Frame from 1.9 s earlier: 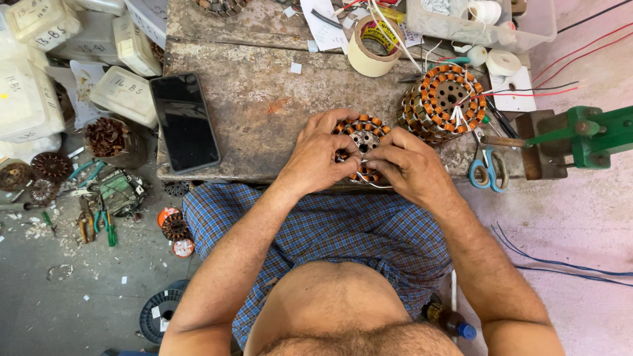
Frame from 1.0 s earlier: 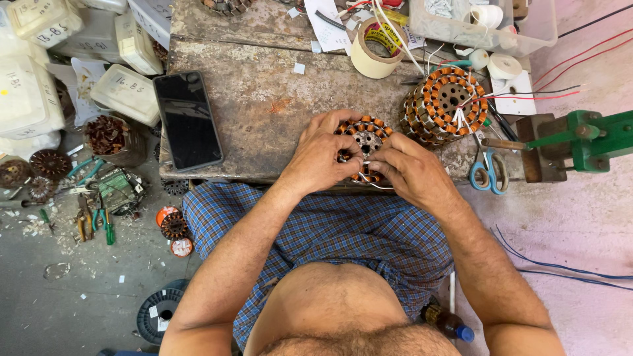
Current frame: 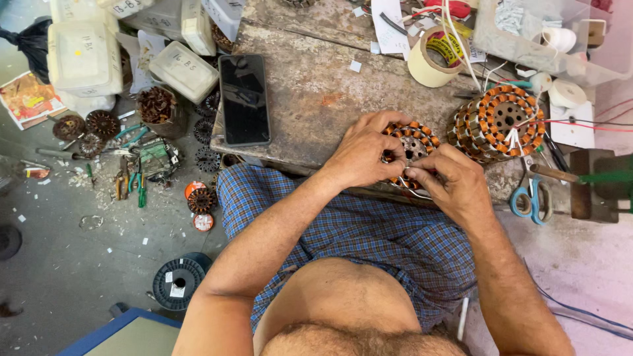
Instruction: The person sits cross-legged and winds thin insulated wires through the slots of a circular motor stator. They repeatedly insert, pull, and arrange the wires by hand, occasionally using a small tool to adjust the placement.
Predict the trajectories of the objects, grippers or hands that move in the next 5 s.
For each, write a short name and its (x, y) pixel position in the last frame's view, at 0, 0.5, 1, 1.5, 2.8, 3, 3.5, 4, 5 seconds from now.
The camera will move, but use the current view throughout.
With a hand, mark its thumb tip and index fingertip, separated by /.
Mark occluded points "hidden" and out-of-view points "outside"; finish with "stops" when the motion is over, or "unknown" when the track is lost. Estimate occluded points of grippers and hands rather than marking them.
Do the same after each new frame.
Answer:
round copper-wound motor stator: (409, 152) (414, 156) (414, 156) (413, 157) (422, 158) (428, 156) (448, 167) stops
bunch of red, white and black lead wires: (407, 176) (411, 173) (409, 173) (399, 175) (443, 179) (453, 149) (447, 138) (452, 133) (470, 139)
left hand: (400, 168)/(396, 165) (400, 172)/(399, 166) (399, 172)/(397, 167) (398, 158)/(409, 144) (408, 187)/(408, 166) (412, 171)/(408, 161) (440, 141)/(450, 129) (435, 157)/(438, 144) (461, 146)/(462, 139)
right hand: (409, 175)/(417, 166) (417, 179)/(419, 165) (411, 178)/(416, 168) (413, 181)/(413, 169) (477, 173)/(473, 139) (500, 142)/(493, 125) (479, 126)/(473, 114) (474, 131)/(476, 118) (497, 141)/(511, 133)

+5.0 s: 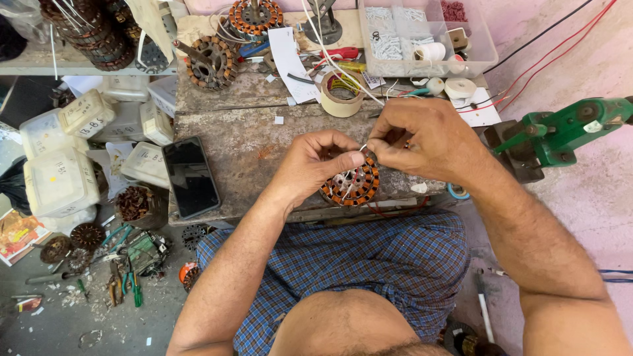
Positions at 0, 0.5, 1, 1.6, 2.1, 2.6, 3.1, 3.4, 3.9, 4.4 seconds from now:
round copper-wound motor stator: (350, 179) (350, 179) (350, 179) (350, 179) (350, 179) (350, 179) (350, 179) (350, 179) (346, 186) (334, 184)
bunch of red, white and black lead wires: (360, 152) (364, 146) (364, 145) (362, 144) (364, 144) (363, 144) (358, 145) (361, 145) (361, 144) (343, 149)
left hand: (358, 159)/(360, 153) (362, 150)/(363, 145) (362, 148)/(363, 146) (366, 150)/(365, 145) (365, 148)/(364, 141) (367, 147)/(364, 142) (359, 148)/(358, 142) (360, 150)/(359, 144) (360, 148)/(359, 140) (346, 141)/(344, 137)
right hand: (374, 148)/(382, 138) (378, 142)/(375, 136) (392, 144)/(381, 119) (373, 141)/(372, 130) (381, 140)/(373, 106) (376, 140)/(380, 133) (372, 141)/(376, 132) (373, 127)/(370, 132) (343, 219)/(360, 152) (340, 188)/(337, 170)

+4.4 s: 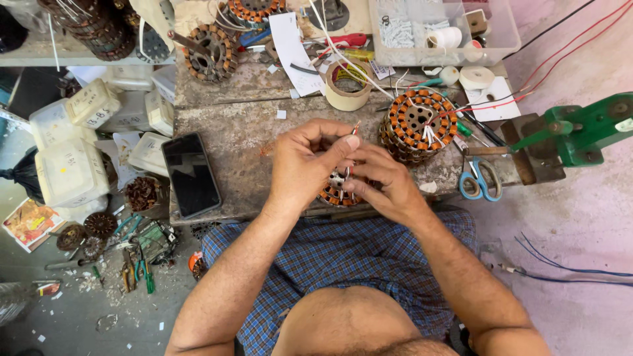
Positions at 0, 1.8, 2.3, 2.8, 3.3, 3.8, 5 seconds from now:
bunch of red, white and black lead wires: (350, 148) (364, 152) (367, 134) (357, 131) (355, 134) (361, 148) (369, 153)
left hand: (352, 141)/(351, 136) (365, 144)/(364, 136) (363, 139)/(362, 133) (354, 140)/(354, 133) (355, 140)/(354, 132) (358, 150)/(358, 141) (366, 159)/(366, 152)
right hand: (347, 188)/(344, 169) outside outside outside unknown

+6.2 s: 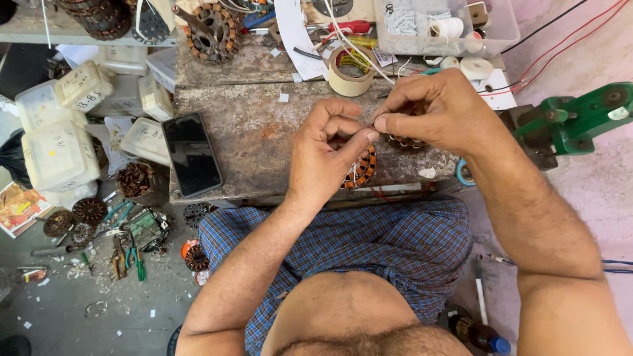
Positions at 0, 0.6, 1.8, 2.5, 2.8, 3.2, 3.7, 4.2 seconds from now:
round copper-wound motor stator: (353, 166) (353, 166) (347, 157) (350, 156) (356, 161) (356, 161) (349, 151) (349, 154)
bunch of red, white and black lead wires: (368, 133) (361, 130) (365, 135) (368, 132) (370, 120) (369, 122) (392, 189) (385, 202)
left hand: (372, 134)/(357, 112) (361, 131)/(363, 123) (354, 169)/(355, 166) (357, 166)/(357, 159) (365, 137)/(367, 134) (368, 125)/(370, 117) (375, 178)/(384, 169) (370, 197)/(382, 182)
right hand: (382, 125)/(379, 118) (369, 116)/(377, 108) (380, 99)/(390, 93) (384, 100)/(392, 95) (384, 101)/(390, 95) (384, 116)/(390, 106) (425, 158)/(419, 160) (384, 201)/(385, 202)

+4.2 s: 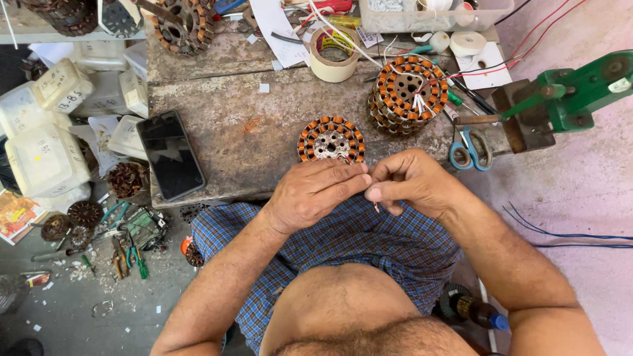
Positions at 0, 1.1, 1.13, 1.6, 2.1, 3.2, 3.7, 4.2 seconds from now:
bunch of red, white and black lead wires: (372, 194) (339, 147) stops
left hand: (354, 191)/(364, 176) (336, 170)/(330, 162) (336, 170)/(330, 162) (336, 171)/(331, 163) (335, 170)/(330, 162) (331, 170)/(330, 159) (335, 157)/(339, 152) (336, 153)/(340, 151)
right hand: (372, 192)/(374, 192) (347, 161)/(348, 158) (345, 160)/(346, 157) (339, 155)/(339, 151) (336, 155)/(338, 149) (338, 163)/(339, 155) (341, 161)/(342, 154) (342, 172)/(342, 157)

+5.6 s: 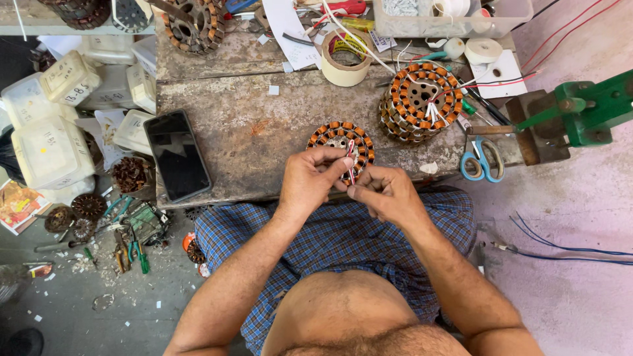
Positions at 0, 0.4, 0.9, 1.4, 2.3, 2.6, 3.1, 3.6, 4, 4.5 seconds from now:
bunch of red, white and black lead wires: (351, 165) (352, 176) (353, 173) (357, 182) (363, 180) (361, 179) (359, 177) (355, 173) (358, 181) (362, 184)
left hand: (349, 161)/(349, 156) (343, 164)/(347, 156) (351, 172)/(344, 136) (353, 175)/(348, 140) (355, 168)/(342, 130) (354, 166)/(342, 136) (344, 173)/(346, 133) (349, 172)/(344, 137) (350, 171)/(339, 132) (349, 170)/(339, 130)
right hand: (352, 190)/(359, 195) (360, 199)/(364, 200) (358, 192)/(366, 183) (367, 201)/(368, 187) (391, 206)/(392, 195) (391, 202)/(392, 192) (364, 202)/(377, 188) (357, 188)/(367, 186) (346, 217)/(354, 214) (345, 234)/(353, 230)

